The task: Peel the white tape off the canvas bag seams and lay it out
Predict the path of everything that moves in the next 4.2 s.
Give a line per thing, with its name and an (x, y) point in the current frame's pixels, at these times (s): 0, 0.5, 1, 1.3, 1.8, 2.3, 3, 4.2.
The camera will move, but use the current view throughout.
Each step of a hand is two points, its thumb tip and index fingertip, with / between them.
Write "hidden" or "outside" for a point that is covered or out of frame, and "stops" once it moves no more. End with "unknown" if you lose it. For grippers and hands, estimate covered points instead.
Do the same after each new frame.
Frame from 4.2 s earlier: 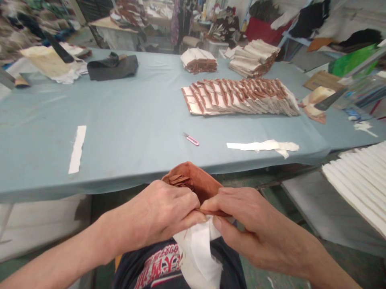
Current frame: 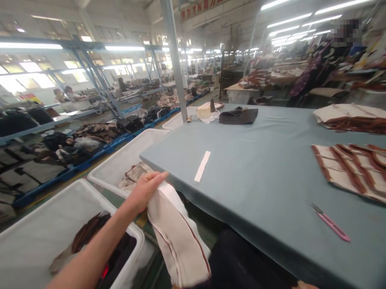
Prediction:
cream canvas bag with brown lining: (322, 164) (322, 164) (322, 164) (322, 164) (338, 142) (241, 188) outside outside

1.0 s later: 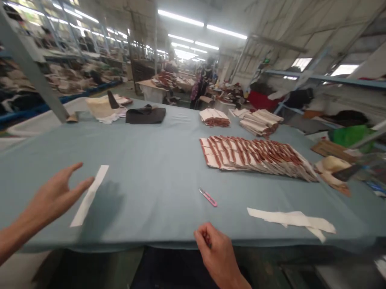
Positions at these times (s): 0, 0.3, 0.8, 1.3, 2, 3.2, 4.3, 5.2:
cream canvas bag with brown lining: (207, 153) (207, 153) (209, 139) (112, 241) outside outside outside outside
left hand: (91, 172)/(79, 166) (195, 159)/(189, 162) (208, 133)/(209, 135) (189, 209)/(181, 230) outside outside outside outside
right hand: (196, 229)/(199, 241) (202, 211)/(200, 221) (205, 209)/(203, 218) (238, 223)/(225, 215) outside outside outside outside

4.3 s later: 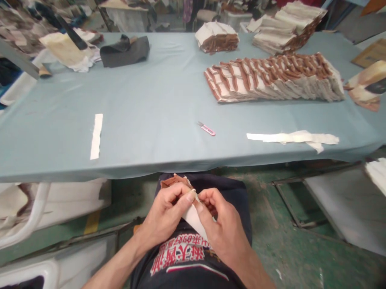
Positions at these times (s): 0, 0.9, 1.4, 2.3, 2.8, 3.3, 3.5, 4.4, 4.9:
cream canvas bag with brown lining: (192, 209) (169, 221) (184, 215) (162, 207) (126, 191) (128, 188) (129, 187) (190, 208) (229, 214)
white fabric tape strip: (96, 136) (96, 136) (96, 136) (96, 136) (96, 136) (116, 144) (117, 144) (240, 186) (245, 196)
left hand: (195, 193)/(190, 209) (182, 198)/(181, 211) (185, 191)/(177, 202) (168, 185)/(161, 197) (127, 199)/(127, 209) unknown
right hand: (196, 203)/(197, 205) (173, 211)/(172, 181) (182, 203)/(203, 202) (178, 191)/(187, 192) (120, 163)/(124, 162) (94, 139)/(99, 137) (97, 135)/(100, 138) (237, 169)/(236, 186) (255, 181)/(250, 192)

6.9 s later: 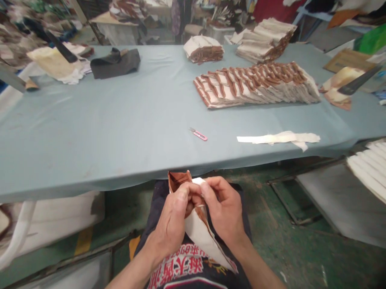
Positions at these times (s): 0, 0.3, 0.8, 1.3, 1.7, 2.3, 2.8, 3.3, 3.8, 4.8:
cream canvas bag with brown lining: (196, 223) (187, 216) (184, 224) (199, 206) (194, 203) (194, 200) (197, 198) (193, 209) (203, 237) (187, 219)
white fabric tape strip: (198, 183) (200, 192) (192, 201) (224, 200) (217, 192) (215, 190) (206, 190) (209, 205) (213, 229) (195, 237)
left hand: (185, 187)/(201, 198) (181, 199)/(178, 219) (177, 220)/(177, 231) (205, 186)/(205, 202) (199, 183)/(203, 195) (199, 183)/(202, 191) (201, 189)/(201, 192) (195, 196)/(195, 201) (199, 205)/(198, 211) (182, 210)/(199, 207)
right hand: (203, 183)/(201, 188) (201, 187)/(201, 197) (195, 198)/(196, 207) (217, 194)/(221, 208) (206, 183)/(210, 194) (205, 182)/(210, 191) (203, 182)/(209, 191) unknown

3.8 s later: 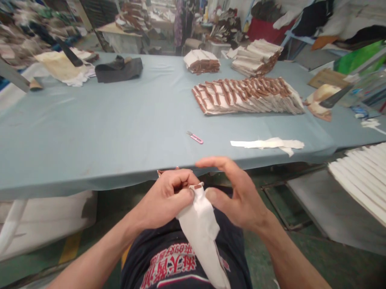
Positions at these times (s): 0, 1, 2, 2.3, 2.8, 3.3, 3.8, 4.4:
cream canvas bag with brown lining: (196, 221) (182, 206) (182, 210) (182, 210) (198, 211) (199, 212) (186, 223) (199, 206)
white fabric tape strip: (205, 213) (189, 220) (190, 231) (189, 230) (199, 238) (192, 230) (174, 254) (175, 214)
left hand: (194, 194)/(192, 200) (178, 198)/(194, 195) (185, 197)/(166, 205) (186, 196)/(173, 200) (212, 196)/(182, 204) (204, 191)/(178, 199) (179, 215)/(156, 222) (174, 188)/(164, 187)
right hand: (206, 184)/(202, 170) (189, 196)/(198, 201) (196, 199)/(199, 209) (194, 200)/(197, 209) (203, 204)/(217, 212) (203, 198)/(205, 211) (201, 196)/(202, 208) (223, 196)/(223, 205)

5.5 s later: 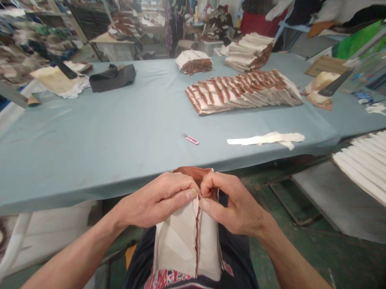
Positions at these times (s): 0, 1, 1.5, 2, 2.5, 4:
cream canvas bag with brown lining: (188, 225) (187, 231) (187, 228) (175, 226) (181, 226) (200, 218)
white fabric tape strip: (158, 237) (157, 231) (152, 237) (147, 244) (149, 227) (180, 236)
left hand: (198, 192)/(187, 208) (200, 208)/(187, 215) (190, 204)/(187, 211) (182, 195)/(175, 208) (180, 192)/(179, 201) (198, 190)/(190, 197)
right hand: (202, 198)/(210, 203) (198, 202)/(203, 204) (202, 198)/(201, 209) (194, 198)/(193, 197) (195, 195)/(201, 201) (209, 195)/(214, 205)

